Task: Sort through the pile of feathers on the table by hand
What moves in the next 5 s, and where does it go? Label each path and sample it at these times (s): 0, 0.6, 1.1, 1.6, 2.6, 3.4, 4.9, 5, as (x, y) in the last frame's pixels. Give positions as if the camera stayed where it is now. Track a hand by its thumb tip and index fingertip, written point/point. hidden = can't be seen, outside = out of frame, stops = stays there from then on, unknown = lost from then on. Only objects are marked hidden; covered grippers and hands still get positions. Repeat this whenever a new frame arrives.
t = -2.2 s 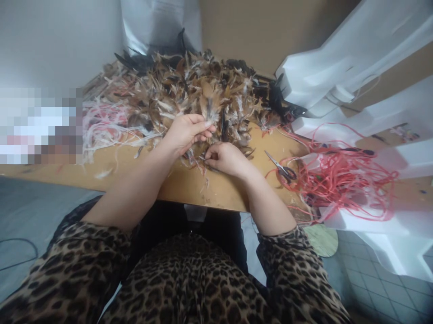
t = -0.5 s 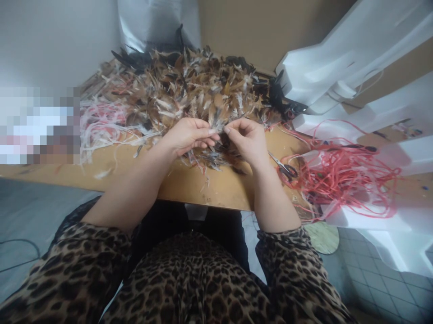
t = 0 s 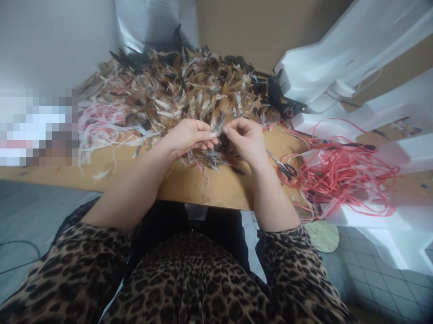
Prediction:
bunch of brown feathers: (219, 118) (203, 100) (207, 103) (213, 114) (210, 105) (222, 113) (204, 102) (204, 101)
left hand: (219, 136)/(216, 138) (210, 114)/(206, 119) (212, 119)/(210, 123) (218, 130)/(213, 134) (215, 123)/(210, 129) (221, 133)/(218, 136) (213, 116)/(208, 122) (212, 115)/(208, 121)
right hand: (223, 127)/(226, 132) (223, 141)/(224, 143) (228, 153)/(225, 156) (226, 147)/(229, 144) (234, 121)/(239, 118) (220, 124)/(227, 131) (214, 150)/(215, 153) (218, 147)/(219, 149)

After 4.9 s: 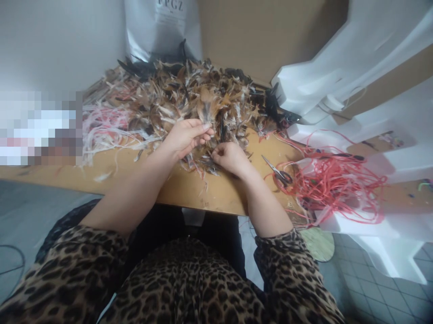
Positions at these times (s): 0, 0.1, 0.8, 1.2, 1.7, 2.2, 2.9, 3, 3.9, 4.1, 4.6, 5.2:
bunch of brown feathers: (206, 111) (206, 110) (216, 120) (216, 121) (218, 122) (218, 123) (208, 111) (208, 111) (215, 122) (215, 121) (215, 121) (203, 112)
left hand: (214, 124)/(209, 129) (213, 124)/(210, 129) (219, 135)/(219, 138) (217, 137)/(218, 138) (220, 139)/(218, 141) (220, 141)/(219, 143) (215, 127)/(212, 132) (216, 128)/(213, 132) (220, 138)/(217, 141) (220, 138)/(219, 141) (219, 138)/(216, 142) (207, 129)/(205, 127)
right hand: (214, 156)/(214, 159) (218, 153)/(218, 155) (226, 128)/(227, 134) (219, 133)/(222, 137) (219, 135)/(223, 138) (219, 134)/(225, 138) (218, 148)/(218, 151) (218, 151)/(217, 152) (223, 130)/(225, 135) (222, 129)/(224, 135) (222, 129)/(223, 134) (223, 131)/(224, 130)

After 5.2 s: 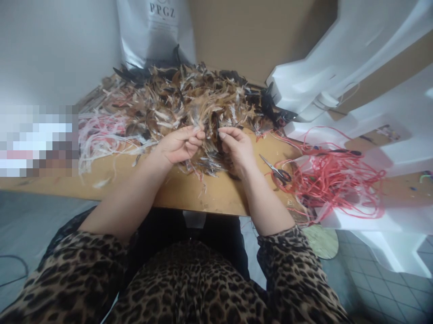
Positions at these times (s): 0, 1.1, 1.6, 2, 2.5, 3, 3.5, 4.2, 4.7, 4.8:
bunch of brown feathers: (198, 115) (207, 123) (208, 124) (202, 112) (206, 119) (211, 124) (213, 124) (215, 130) (201, 116) (202, 117)
left hand: (203, 132)/(200, 130) (213, 137)/(211, 140) (213, 139)/(212, 141) (211, 128)/(208, 132) (214, 135)/(213, 137) (216, 140)/(215, 143) (216, 143)/(214, 147) (219, 151)/(217, 155) (211, 132)/(209, 135) (210, 130)/(208, 134)
right hand: (218, 133)/(219, 132) (224, 139)/(219, 140) (222, 138)/(216, 136) (223, 131)/(226, 133) (219, 131)/(224, 138) (215, 134)/(221, 139) (214, 136)/(218, 136) (214, 141)/(219, 145) (215, 148)/(215, 149) (215, 161)/(216, 163)

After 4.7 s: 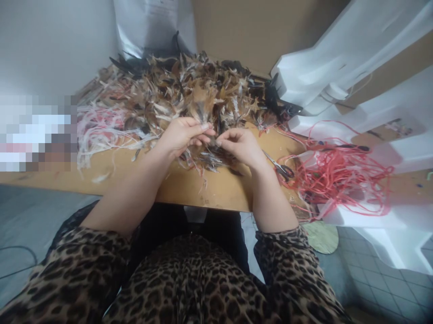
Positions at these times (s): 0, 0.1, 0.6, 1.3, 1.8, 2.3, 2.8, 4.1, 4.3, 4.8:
bunch of brown feathers: (202, 109) (203, 109) (199, 108) (209, 117) (218, 118) (215, 118) (208, 117) (213, 121) (213, 123) (213, 119)
left hand: (212, 125)/(211, 129) (211, 124)/(210, 127) (210, 123)/(209, 125) (218, 134)/(218, 137) (223, 138)/(218, 141) (220, 135)/(219, 137) (215, 133)/(217, 135) (218, 136)/(214, 143) (218, 137)/(215, 144) (216, 138)/(215, 140)
right hand: (216, 143)/(217, 144) (217, 156)/(217, 158) (221, 135)/(226, 138) (219, 127)/(223, 131) (217, 130)/(222, 134) (219, 128)/(222, 132) (219, 128)/(222, 131) (227, 121)/(226, 125) (222, 126)/(223, 130) (220, 129)/(222, 133)

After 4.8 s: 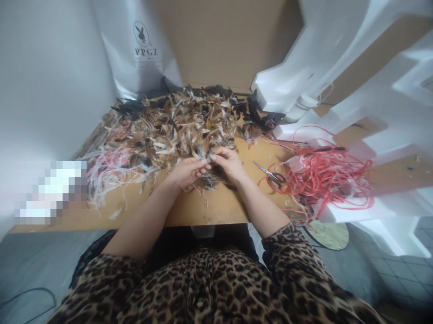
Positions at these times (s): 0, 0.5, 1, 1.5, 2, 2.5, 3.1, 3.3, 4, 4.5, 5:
bunch of brown feathers: (204, 148) (200, 145) (206, 152) (204, 149) (203, 151) (204, 152) (192, 143) (193, 144) (199, 147) (205, 152) (206, 153)
left hand: (209, 163)/(208, 164) (208, 158)/(206, 162) (209, 167)/(207, 170) (211, 164)/(210, 166) (212, 164)/(210, 168) (211, 167)/(209, 172) (203, 154)/(202, 157) (204, 155)/(203, 159) (206, 159)/(205, 163) (210, 165)/(208, 170) (212, 167)/(209, 173)
right hand: (210, 157)/(213, 158) (207, 155)/(210, 155) (210, 167)/(210, 163) (210, 158)/(214, 159) (207, 159)/(211, 158) (206, 160)/(210, 160) (209, 176)/(207, 176) (207, 176)/(204, 176) (211, 163)/(211, 164) stops

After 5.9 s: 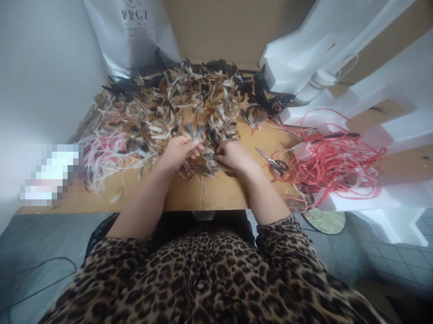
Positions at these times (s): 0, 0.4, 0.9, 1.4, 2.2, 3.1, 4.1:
left hand: (203, 141)/(202, 145) (201, 139)/(200, 143) (199, 139)/(200, 141) (200, 139)/(202, 140) (201, 144)/(204, 145) (209, 148)/(208, 152) (201, 139)/(202, 142)
right hand: (218, 157)/(218, 157) (216, 151)/(213, 152) (218, 150)/(216, 153) (214, 143)/(214, 146) (207, 155)/(210, 156) (205, 144)/(213, 145) (216, 145)/(218, 147)

